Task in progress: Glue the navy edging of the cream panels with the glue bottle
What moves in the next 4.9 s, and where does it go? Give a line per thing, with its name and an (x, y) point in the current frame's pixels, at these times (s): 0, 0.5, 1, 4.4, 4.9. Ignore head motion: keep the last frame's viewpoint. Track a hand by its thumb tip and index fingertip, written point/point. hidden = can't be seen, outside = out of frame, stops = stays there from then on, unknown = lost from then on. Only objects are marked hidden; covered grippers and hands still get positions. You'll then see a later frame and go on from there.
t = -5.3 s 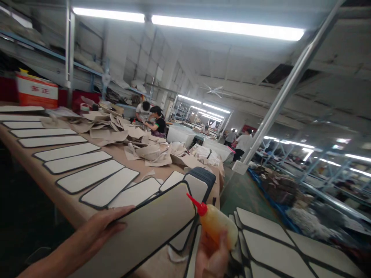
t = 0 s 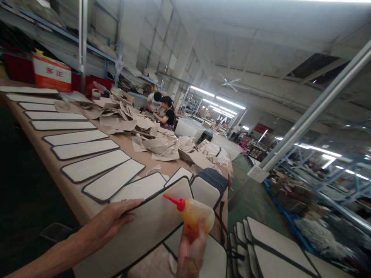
glue squeeze bottle with red nozzle: (196, 215) (209, 225) (212, 226) hidden outside
cream panel with navy edging: (139, 229) (144, 224) (146, 229) (161, 217) (151, 228)
left hand: (135, 214)/(146, 203) (145, 203)/(154, 194) (150, 205)/(156, 202) (168, 231)/(179, 223) unknown
right hand: (205, 214)/(201, 211) (219, 226)/(214, 222) (220, 228)/(218, 224) unknown

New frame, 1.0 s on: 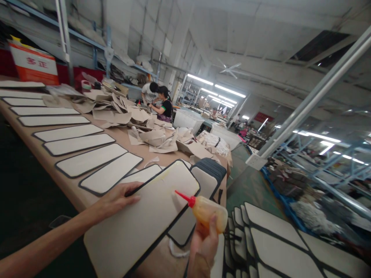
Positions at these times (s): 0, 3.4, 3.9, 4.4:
glue squeeze bottle with red nozzle: (209, 213) hidden (254, 276) hidden
cream panel with navy edging: (141, 219) (159, 206) (148, 217) (126, 240)
left hand: (143, 196)/(151, 192) (166, 219)/(178, 211) unknown

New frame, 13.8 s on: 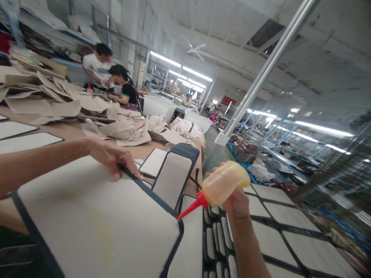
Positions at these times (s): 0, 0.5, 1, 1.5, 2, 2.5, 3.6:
glue squeeze bottle with red nozzle: (223, 184) (228, 189) (230, 198) (230, 203) (228, 206) (230, 212) (220, 212)
cream panel with navy edging: hidden hidden hidden (93, 218) (92, 210) (92, 203) (110, 209)
right hand: (236, 185)/(226, 166) (240, 193)/(230, 170) (242, 203)/(239, 182) (240, 206)/(238, 183) (239, 212)/(236, 188) (238, 215)/(240, 194) (223, 212)/(236, 204)

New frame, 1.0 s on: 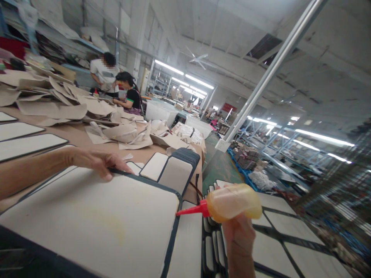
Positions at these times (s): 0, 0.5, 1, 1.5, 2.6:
glue squeeze bottle with red nozzle: (231, 204) (230, 208) (228, 212) (230, 217) (221, 217)
cream panel with navy edging: hidden (97, 218) (96, 210) (96, 204) (112, 211)
right hand: (242, 208)/(240, 187) (240, 212)/(238, 189) (239, 218)/(237, 194) (239, 221)/(240, 200) (223, 217)/(236, 209)

